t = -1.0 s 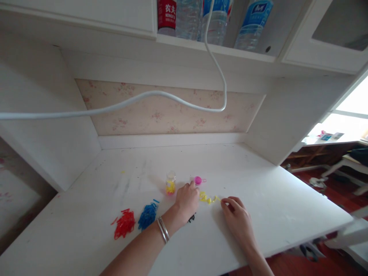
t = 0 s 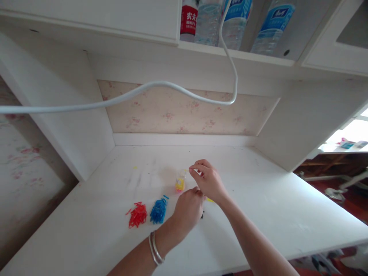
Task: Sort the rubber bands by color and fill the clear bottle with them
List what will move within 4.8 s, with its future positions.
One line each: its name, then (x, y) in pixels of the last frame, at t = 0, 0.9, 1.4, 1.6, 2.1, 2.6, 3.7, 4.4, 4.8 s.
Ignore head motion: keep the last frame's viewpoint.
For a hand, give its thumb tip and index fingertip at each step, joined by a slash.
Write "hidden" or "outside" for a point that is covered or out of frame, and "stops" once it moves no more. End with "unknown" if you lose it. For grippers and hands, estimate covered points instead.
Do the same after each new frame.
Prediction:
yellow rubber band: hidden (173, 170) (184, 168) hidden hidden hidden hidden hidden hidden
yellow rubber band: (136, 169) (136, 169) (136, 169) (136, 169) (136, 169) hidden (180, 168) hidden hidden
yellow rubber band: hidden hidden hidden hidden (223, 198) (230, 195) (224, 193) (182, 170) hidden
left hand: (201, 197)/(203, 200) (169, 171)/(171, 167) (180, 171)/(183, 168) (178, 169)/(180, 166) (133, 169)/(134, 167) (137, 167)/(137, 169) (178, 169)/(180, 168) (149, 230)/(149, 227) (148, 232)/(148, 228)
right hand: (193, 170)/(189, 171) (231, 203)/(229, 201) (226, 199)/(222, 194) (224, 199)/(220, 195) (228, 200)/(224, 197) (233, 196)/(231, 198) (229, 193)/(226, 193) (186, 170)/(183, 169) (213, 178)/(209, 177)

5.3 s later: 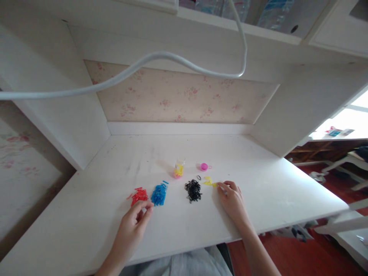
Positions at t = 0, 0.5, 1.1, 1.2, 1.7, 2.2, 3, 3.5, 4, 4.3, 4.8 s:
yellow rubber band: (214, 185) (219, 184) (187, 161) (184, 158) (180, 162) hidden hidden hidden hidden hidden hidden
yellow rubber band: hidden hidden hidden hidden hidden (217, 189) (219, 186) (183, 160) (182, 159) hidden hidden
left hand: (153, 209)/(153, 206) (154, 209)/(153, 206) (153, 209)/(154, 205) (153, 209)/(154, 205) (153, 209)/(154, 206) (197, 204)/(200, 206) (217, 185)/(216, 188) (181, 160)/(181, 159) (181, 157)/(181, 158) (179, 159)/(180, 160) (161, 205)/(165, 203)
right hand: (220, 188)/(216, 184) (223, 185)/(219, 185) (194, 163)/(190, 164) (190, 160)/(186, 161) (193, 158)/(190, 159) (231, 185)/(228, 187) (230, 184)/(226, 186) (217, 189)/(212, 186) (219, 189)/(215, 189) (217, 189)/(213, 186) (215, 188)/(211, 185)

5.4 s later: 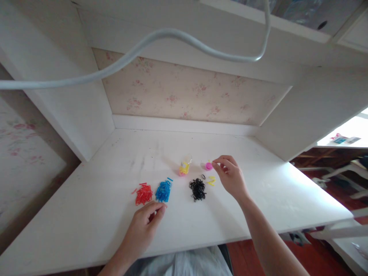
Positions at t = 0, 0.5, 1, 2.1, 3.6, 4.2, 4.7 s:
yellow rubber band: (210, 163) (189, 155) hidden hidden hidden hidden hidden
yellow rubber band: hidden hidden hidden (218, 181) (213, 174) (190, 155) hidden
left hand: (165, 209)/(168, 207) (165, 208)/(169, 209) (166, 209)/(169, 210) (210, 182)/(212, 185) (178, 167)/(180, 168) (170, 194)/(173, 194) (181, 195)/(185, 197)
right hand: (215, 164)/(213, 164) (195, 154)/(192, 155) (210, 160)/(206, 162) (223, 182)/(219, 184) (219, 174)/(215, 175) (197, 154)/(194, 155) (209, 155)/(205, 157)

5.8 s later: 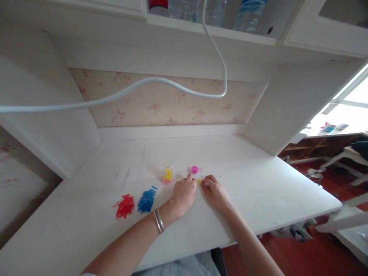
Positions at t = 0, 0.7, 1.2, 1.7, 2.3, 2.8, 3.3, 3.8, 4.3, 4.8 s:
yellow rubber band: (197, 181) (169, 163) hidden hidden hidden hidden hidden hidden hidden hidden
yellow rubber band: hidden (200, 182) (200, 182) (201, 182) (172, 161) hidden hidden hidden hidden hidden
yellow rubber band: hidden hidden hidden hidden hidden hidden (200, 184) (201, 184) (185, 166) (168, 164)
left hand: (192, 184)/(194, 186) (166, 161)/(167, 162) (163, 159)/(165, 161) (156, 185)/(159, 187) (154, 193)/(159, 197) (155, 194)/(159, 199) (183, 193)/(184, 197) (196, 181)/(198, 184) (181, 167)/(181, 168) (166, 160)/(165, 162)
right hand: (204, 183)/(201, 184) (204, 182)/(201, 182) (202, 183)/(199, 183) (205, 181)/(203, 183) (175, 160)/(174, 163) (176, 158)/(175, 162) (208, 180)/(207, 186) stops

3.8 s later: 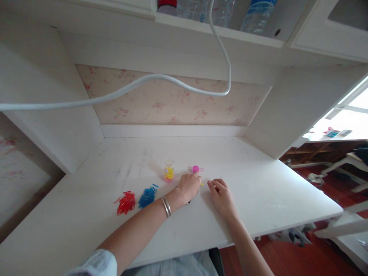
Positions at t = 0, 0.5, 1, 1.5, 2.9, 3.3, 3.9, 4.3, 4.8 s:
yellow rubber band: (202, 184) (187, 165) (170, 162) (170, 164) hidden hidden hidden hidden hidden
blue rubber band: (155, 186) (155, 186) (155, 186) (155, 186) (153, 185) (158, 181) (171, 159) (170, 161) (167, 160)
left hand: (197, 181)/(199, 183) (183, 165)/(183, 167) (168, 158)/(167, 160) (165, 160)/(167, 163) (141, 209)/(140, 209) (139, 208)/(141, 210) (139, 201)/(140, 206) (138, 198)/(141, 201) (139, 196)/(142, 198)
right hand: (210, 182)/(207, 186) (210, 182)/(207, 186) (209, 182)/(206, 187) (209, 183)/(206, 187) (158, 186)/(160, 190) (162, 185)/(163, 187) (176, 163)/(175, 163) (174, 162)/(175, 163) (171, 160)/(174, 164)

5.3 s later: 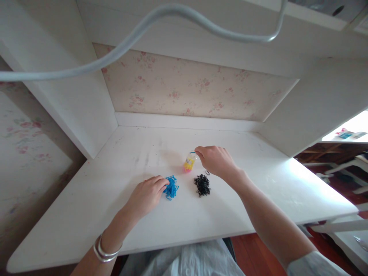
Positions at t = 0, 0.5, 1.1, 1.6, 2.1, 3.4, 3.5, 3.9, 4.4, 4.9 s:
blue rubber band: (193, 153) (193, 152) (193, 152) (192, 153) (192, 155) (191, 162) stops
left hand: (165, 187)/(169, 186) (167, 188)/(170, 188) (168, 189)/(171, 189) (169, 189)/(172, 190) (171, 189)/(172, 188) (175, 192)/(177, 190) (174, 193)/(176, 190) (170, 188)/(172, 191) (172, 186)/(172, 187) (163, 187)/(176, 184)
right hand: (199, 152)/(197, 154) (201, 153)/(198, 154) (201, 152)/(199, 154) (199, 153)/(196, 155) (200, 153)/(197, 158) (185, 194)/(179, 185) (185, 195)/(180, 187) (183, 194)/(180, 190) (180, 192)/(180, 194) (188, 190)/(184, 191)

